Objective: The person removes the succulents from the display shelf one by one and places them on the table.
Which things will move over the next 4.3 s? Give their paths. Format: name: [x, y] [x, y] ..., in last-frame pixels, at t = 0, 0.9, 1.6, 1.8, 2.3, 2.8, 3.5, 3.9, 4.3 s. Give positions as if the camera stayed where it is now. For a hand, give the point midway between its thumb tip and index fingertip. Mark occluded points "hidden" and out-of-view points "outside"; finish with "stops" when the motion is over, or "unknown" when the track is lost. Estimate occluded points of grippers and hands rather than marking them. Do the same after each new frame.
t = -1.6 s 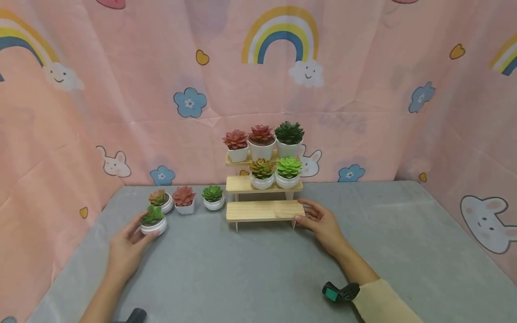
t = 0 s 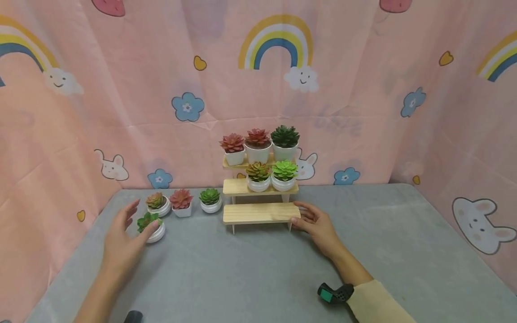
yellow-brown succulent in round white pot: [258, 177] [258, 177] [258, 177] [258, 177] [259, 177] [259, 177] [257, 178] [248, 182] [222, 189]
left hand: [159, 208] [232, 181] [264, 168] [267, 170] [272, 175] [271, 175] [269, 175] [259, 180] [233, 187]

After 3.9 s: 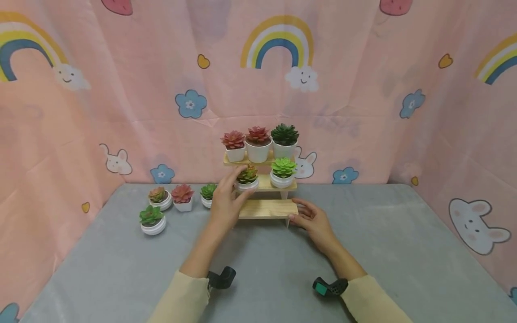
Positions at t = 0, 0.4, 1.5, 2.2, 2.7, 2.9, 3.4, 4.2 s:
yellow-brown succulent in round white pot: [247, 179] [221, 184] [180, 209] [183, 216] stops
left hand: [258, 177] [232, 182] [191, 207] [194, 215] [194, 216] [194, 214] [193, 199] [255, 178]

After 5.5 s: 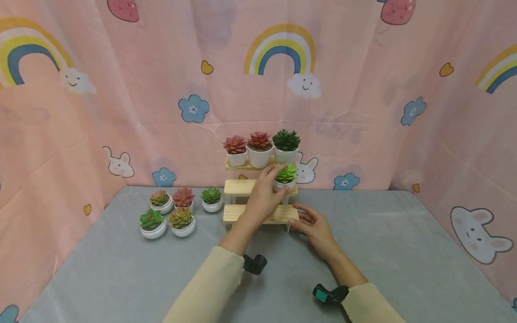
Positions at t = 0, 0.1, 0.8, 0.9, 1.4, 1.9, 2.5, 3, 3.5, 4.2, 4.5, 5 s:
lime-green succulent in round white pot: [286, 178] [286, 178] [280, 178] [277, 178] [254, 183] [226, 192] [213, 203] [213, 208] [213, 214] stops
left hand: [296, 176] [296, 176] [289, 176] [287, 176] [265, 180] [236, 191] [223, 202] [222, 207] [224, 213] [224, 213] [226, 206] [232, 176]

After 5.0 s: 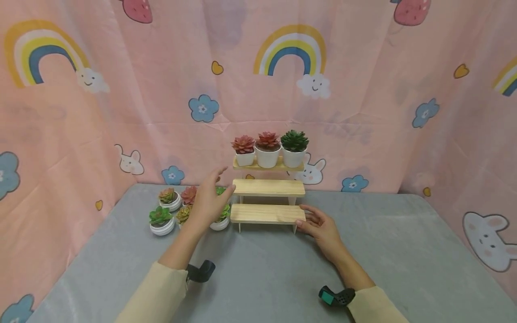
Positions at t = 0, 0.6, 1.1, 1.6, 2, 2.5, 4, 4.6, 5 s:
pink succulent in angular white pot: [244, 151] [244, 151] [246, 151] [245, 150] [236, 148] [212, 144] [161, 216] [154, 232] [152, 238]
left hand: [240, 175] [249, 148] [257, 147] [256, 148] [246, 147] [224, 144] [172, 211] [165, 228] [163, 234]

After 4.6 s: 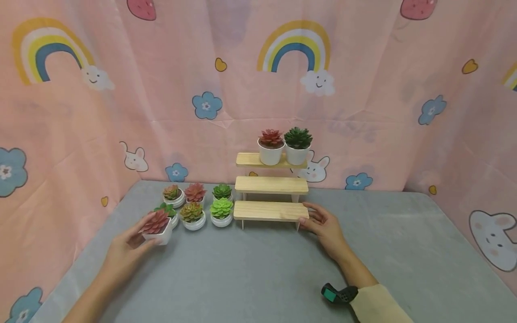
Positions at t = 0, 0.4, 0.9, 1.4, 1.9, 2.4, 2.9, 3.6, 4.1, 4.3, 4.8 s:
pink succulent in angular white pot: [158, 228] [156, 234] [155, 238] [154, 240] [154, 238] [156, 236] stops
left hand: [169, 224] [168, 230] [165, 234] [163, 238] [163, 236] [164, 232] [167, 199] [231, 150] [266, 138] [274, 135] [284, 137]

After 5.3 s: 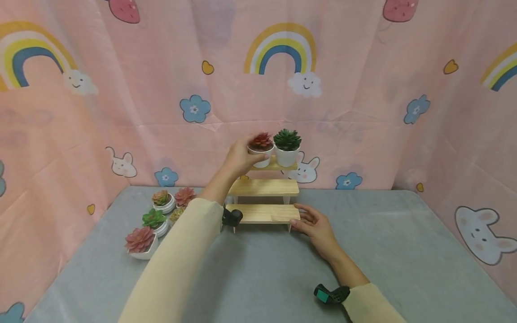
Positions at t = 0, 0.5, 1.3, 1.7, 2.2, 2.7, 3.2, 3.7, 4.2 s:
red succulent in tall round white pot: [261, 150] [254, 151] [223, 163] [209, 175] [187, 198] [176, 221] [173, 232] [177, 237] [181, 237]
left hand: [275, 144] [268, 145] [236, 156] [222, 169] [199, 193] [187, 217] [185, 228] [190, 234] [195, 234]

